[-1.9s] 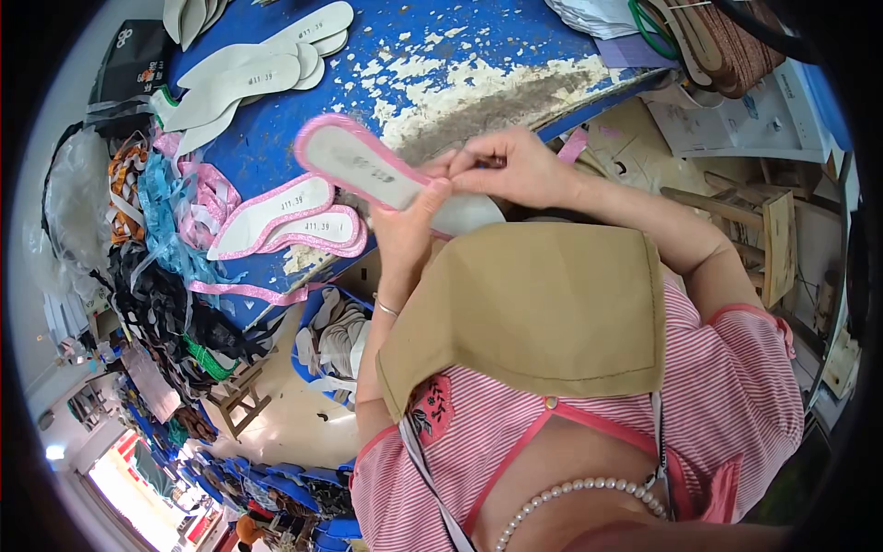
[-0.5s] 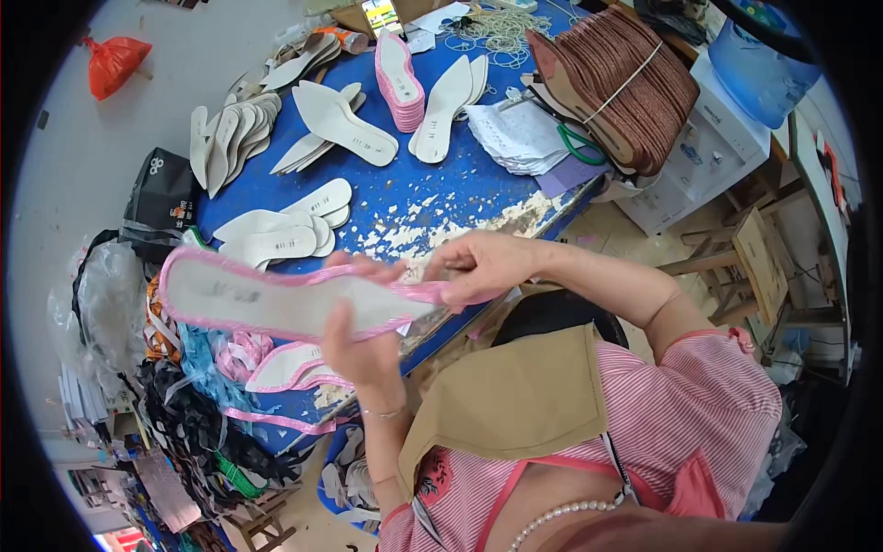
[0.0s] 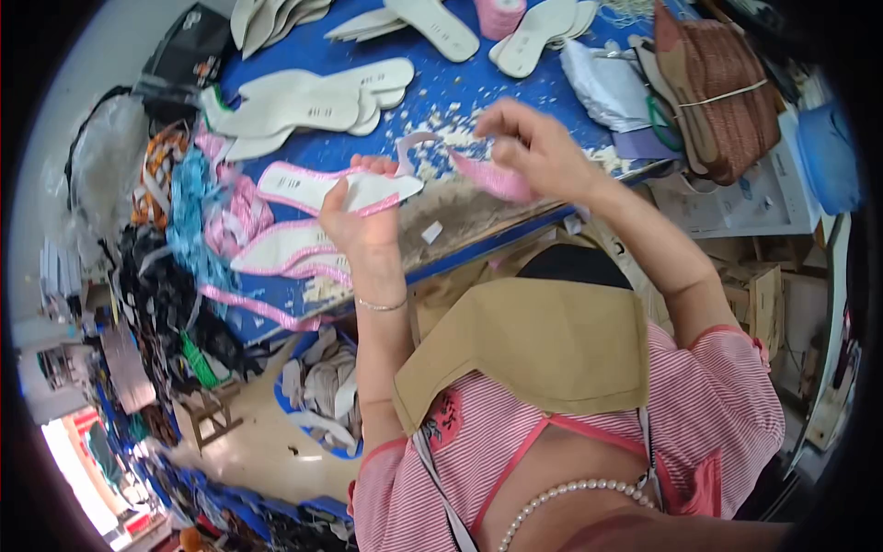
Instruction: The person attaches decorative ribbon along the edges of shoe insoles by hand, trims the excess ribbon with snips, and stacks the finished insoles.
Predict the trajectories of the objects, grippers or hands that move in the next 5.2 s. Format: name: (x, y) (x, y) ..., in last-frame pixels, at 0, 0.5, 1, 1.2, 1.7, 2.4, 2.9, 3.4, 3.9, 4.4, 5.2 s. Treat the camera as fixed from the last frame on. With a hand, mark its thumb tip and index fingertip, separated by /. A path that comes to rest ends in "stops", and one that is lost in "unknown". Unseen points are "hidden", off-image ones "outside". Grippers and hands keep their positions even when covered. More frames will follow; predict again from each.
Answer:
white insole with pink trim: (338, 190) (342, 202) (347, 201) (350, 202) (352, 204) (375, 226) (350, 251) (303, 246) (304, 246) (321, 210) (320, 207)
small stack of pink-trimmed insoles: (292, 253) (292, 253) (292, 253) (292, 253) (292, 253) (292, 253) (292, 253) (325, 277) (318, 273) (325, 207) (323, 199)
pink glitter ribbon strip: (486, 174) (523, 191) (531, 187) (530, 186) (538, 181) (494, 217) stops
small metal thread snips: hidden (430, 234) (438, 212) (436, 214) (441, 213) (426, 207) (454, 285) (503, 175) outside outside hidden
left hand: (341, 183)/(350, 164) (346, 196)/(354, 171) (351, 198)/(363, 173) (352, 199)/(365, 175) (358, 206)/(376, 174) (377, 198)/(378, 198) (290, 215)/(294, 208) (338, 281)/(325, 213) (329, 294)/(331, 220) (335, 218)/(312, 175) (330, 212)/(315, 166)
right hand: (490, 138)/(490, 139) (442, 238)/(444, 232) (443, 220)/(450, 216) (442, 221)/(448, 215) (446, 217)/(450, 212) (423, 218)/(442, 223) (454, 259)/(451, 259) (483, 188)/(485, 190) outside outside outside

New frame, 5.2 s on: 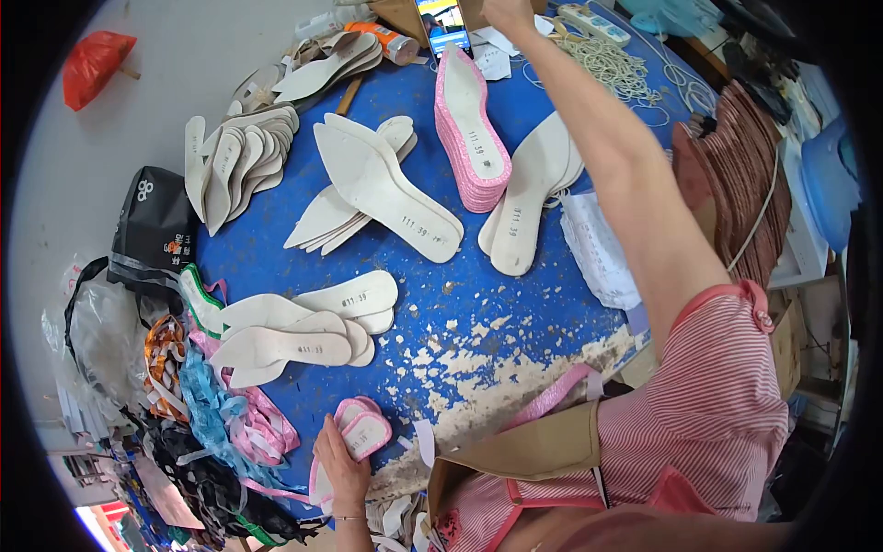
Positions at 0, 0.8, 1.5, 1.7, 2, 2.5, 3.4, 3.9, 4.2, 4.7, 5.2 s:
white insole with pink trim: (348, 450) (334, 474) stops
white pointed insole: (280, 346) (280, 346) (280, 346) (280, 346) (280, 346) (277, 346) (312, 399) (475, 390) (482, 394) (476, 397) (486, 397)
small stack of pink-trimmed insoles: (348, 442) (341, 495) stops
pink glitter ribbon strip: (549, 395) (513, 414) (457, 405) (501, 395) (709, 377) (546, 404) (490, 408) (576, 427) (536, 400) (523, 391) (528, 391)
small metal thread snips: hidden hidden (508, 475) (580, 486) hidden hidden hidden (493, 477) (415, 438) (389, 426) (431, 419)
left hand: (358, 449)/(331, 418) (420, 478)/(415, 477) (467, 491)/(471, 482) (502, 490)/(506, 474) (538, 486)/(550, 463) (271, 394)/(238, 386) (230, 455)/(219, 444) (416, 450)/(402, 434) (422, 456)/(385, 431) (413, 458)/(382, 439) (418, 454)/(415, 443)
right hand: (488, 2)/outside (540, 418)/(535, 413) (482, 498)/(475, 491) (541, 501)/(533, 495) unknown

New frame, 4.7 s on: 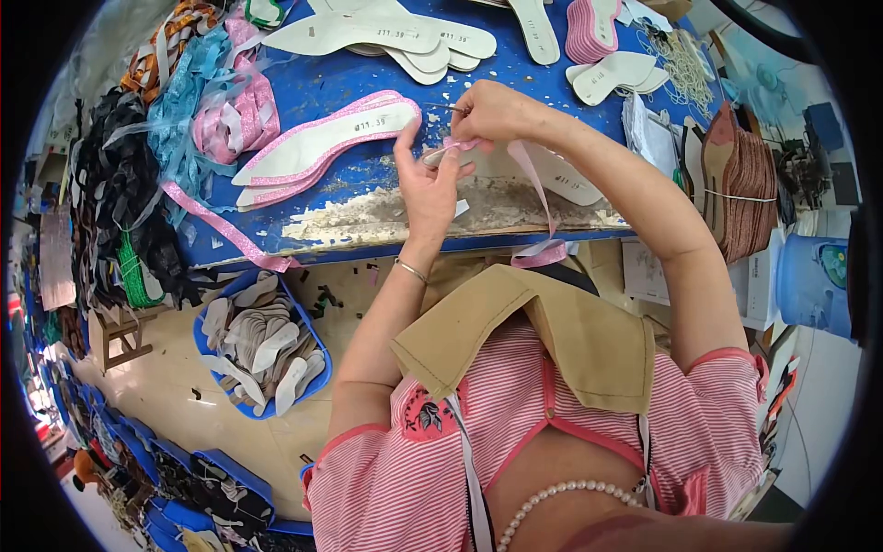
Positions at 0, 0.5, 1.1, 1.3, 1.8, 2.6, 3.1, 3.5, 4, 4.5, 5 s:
white pointed insole: (508, 163) (527, 167) (554, 182) (557, 184) (572, 190) (531, 159) (489, 152) (441, 144) (618, 209) (586, 230) (550, 224)
pink glitter ribbon strip: (538, 193) (547, 197) (573, 202) (570, 201) (567, 219) (537, 169) (510, 186) (502, 201) (631, 227) (590, 174) (517, 196)
small metal thread snips: (450, 108) (508, 113) (555, 121) (560, 131) (571, 154) (534, 162) (520, 187) (541, 201) (623, 168) (639, 184) (543, 220)
left hand: (451, 153)/(423, 125) (456, 154)/(457, 144) (485, 171)/(487, 163) (484, 178)/(487, 163) (524, 170)/(522, 157) (493, 154)/(488, 110) (492, 158)/(498, 148) (419, 115)/(432, 119) (545, 214)/(536, 188) (530, 175)/(515, 192) (527, 185)/(520, 177)
right hand: (464, 134)/(467, 141) (505, 139)/(505, 139) (538, 152)/(539, 153) (544, 163)/(543, 163) (556, 177)/(557, 179) (526, 165)/(533, 157) (512, 190)/(519, 189) (517, 216)/(519, 221) (603, 181)/(595, 178) (608, 192)/(607, 190) (517, 225)/(518, 226)

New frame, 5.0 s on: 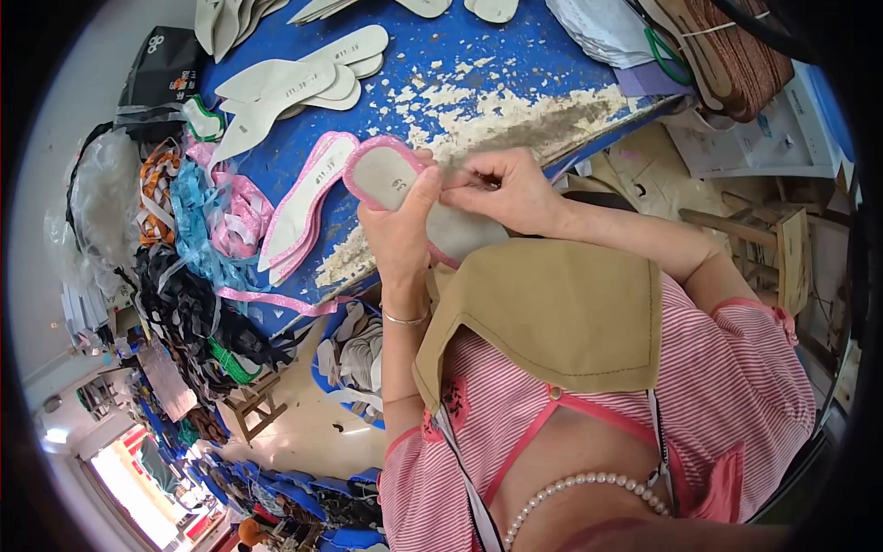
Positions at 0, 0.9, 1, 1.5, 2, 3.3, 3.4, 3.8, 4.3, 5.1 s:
white pointed insole: (425, 207) (360, 201) (357, 196) (330, 189) (335, 195) (349, 192) (348, 192) (350, 192) (358, 192) (283, 224)
pink glitter ribbon strip: (439, 171) (465, 181) (477, 194) (521, 229) (477, 201) (447, 196) (444, 196) (443, 195) (447, 201) (443, 245)
small metal thread snips: (480, 178) (497, 142) (496, 155) (489, 178) (455, 151) (466, 185) (466, 183) (467, 182) (463, 191) (478, 171)
left hand: (424, 165)/(421, 158) (366, 167)/(366, 160) (357, 165)/(356, 159) (354, 154)/(346, 146) (343, 213)/(351, 147) (338, 204)/(341, 155) (337, 204)/(341, 156) (340, 204)/(343, 158) (348, 203)/(353, 159) (323, 254)/(317, 190)
right hand: (453, 198)/(457, 198) (474, 178)/(477, 182) (476, 187)/(479, 190) (470, 208)/(478, 213) (456, 189)/(453, 187) (455, 204)/(443, 182) (457, 199)/(445, 177) (456, 200)/(445, 180) (451, 208)/(441, 187) (462, 212)/(450, 188)

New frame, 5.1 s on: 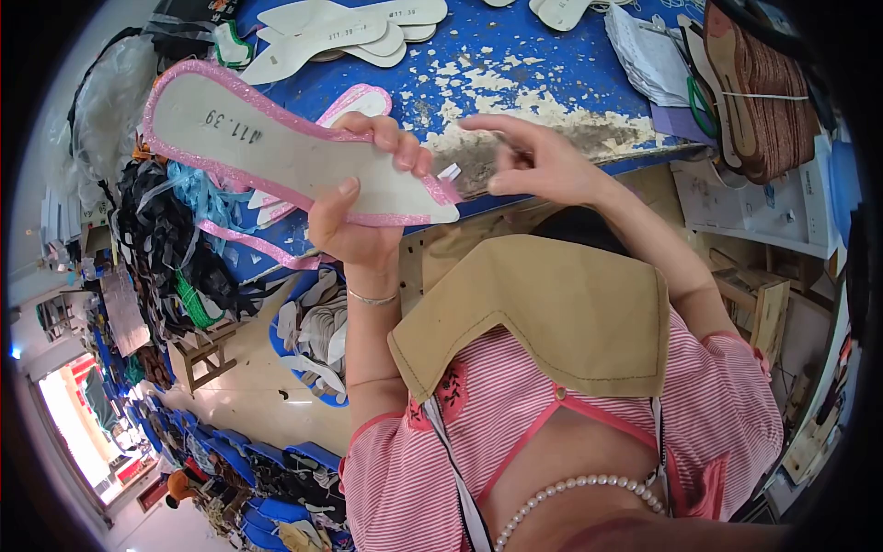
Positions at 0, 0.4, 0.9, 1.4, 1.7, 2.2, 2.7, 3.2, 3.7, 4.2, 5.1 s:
white pointed insole: (297, 159) (260, 179) (368, 182) (399, 181) (378, 159) (288, 135) (308, 132) stops
pink glitter ribbon strip: (462, 219) (453, 237) hidden hidden hidden hidden hidden hidden hidden hidden hidden
pink glitter ribbon strip: (257, 244) (257, 244) (257, 244) (257, 244) (257, 244) (257, 244) (257, 244) (257, 244) (254, 244) (247, 273) (143, 209)
small metal thread snips: (516, 156) (498, 160) (476, 165) (477, 190) (477, 204) (512, 166) (581, 193) (534, 214) (606, 192) (482, 213) hidden
left hand: (349, 189)/(363, 120) (283, 201)/(284, 135) (344, 155)/(338, 148) (391, 148)/(387, 151) (299, 137)/(304, 132) (340, 93)/(302, 43) (520, 288)/(537, 264) (495, 282)/(512, 261) (273, 262)/(268, 267) (303, 273)/(305, 276) (192, 269)/(168, 264)
right hand: (490, 191)/(483, 165) (465, 199)/(470, 208) (459, 187)/(481, 190) (469, 193)/(487, 199) (483, 202)/(492, 200) (495, 173)/(509, 173) (579, 199)/(587, 204) (553, 215)/(545, 202) (625, 199)/(628, 199) (473, 226)/(478, 230) (136, 192)/(151, 153)

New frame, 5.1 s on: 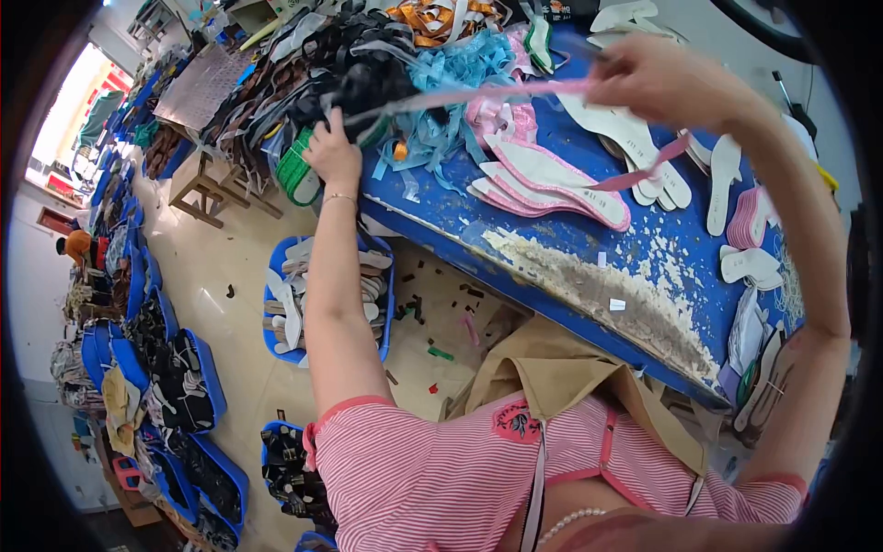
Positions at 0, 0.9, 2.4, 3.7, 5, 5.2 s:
white pointed insole: (614, 127) (614, 127) (614, 127) (614, 127) (657, 297) (663, 299)
pink glitter ribbon strip: (531, 90) (727, 214) (620, 344) (627, 319) (757, 381) (787, 374)
small metal thread snips: hidden hidden hidden (692, 295) (817, 369) hidden
left hand: (344, 140)/(337, 111) (482, 119)/(482, 115) (672, 272)/(677, 276) (662, 273)/(676, 264) (652, 315)/(675, 301) (641, 304)/(664, 289)

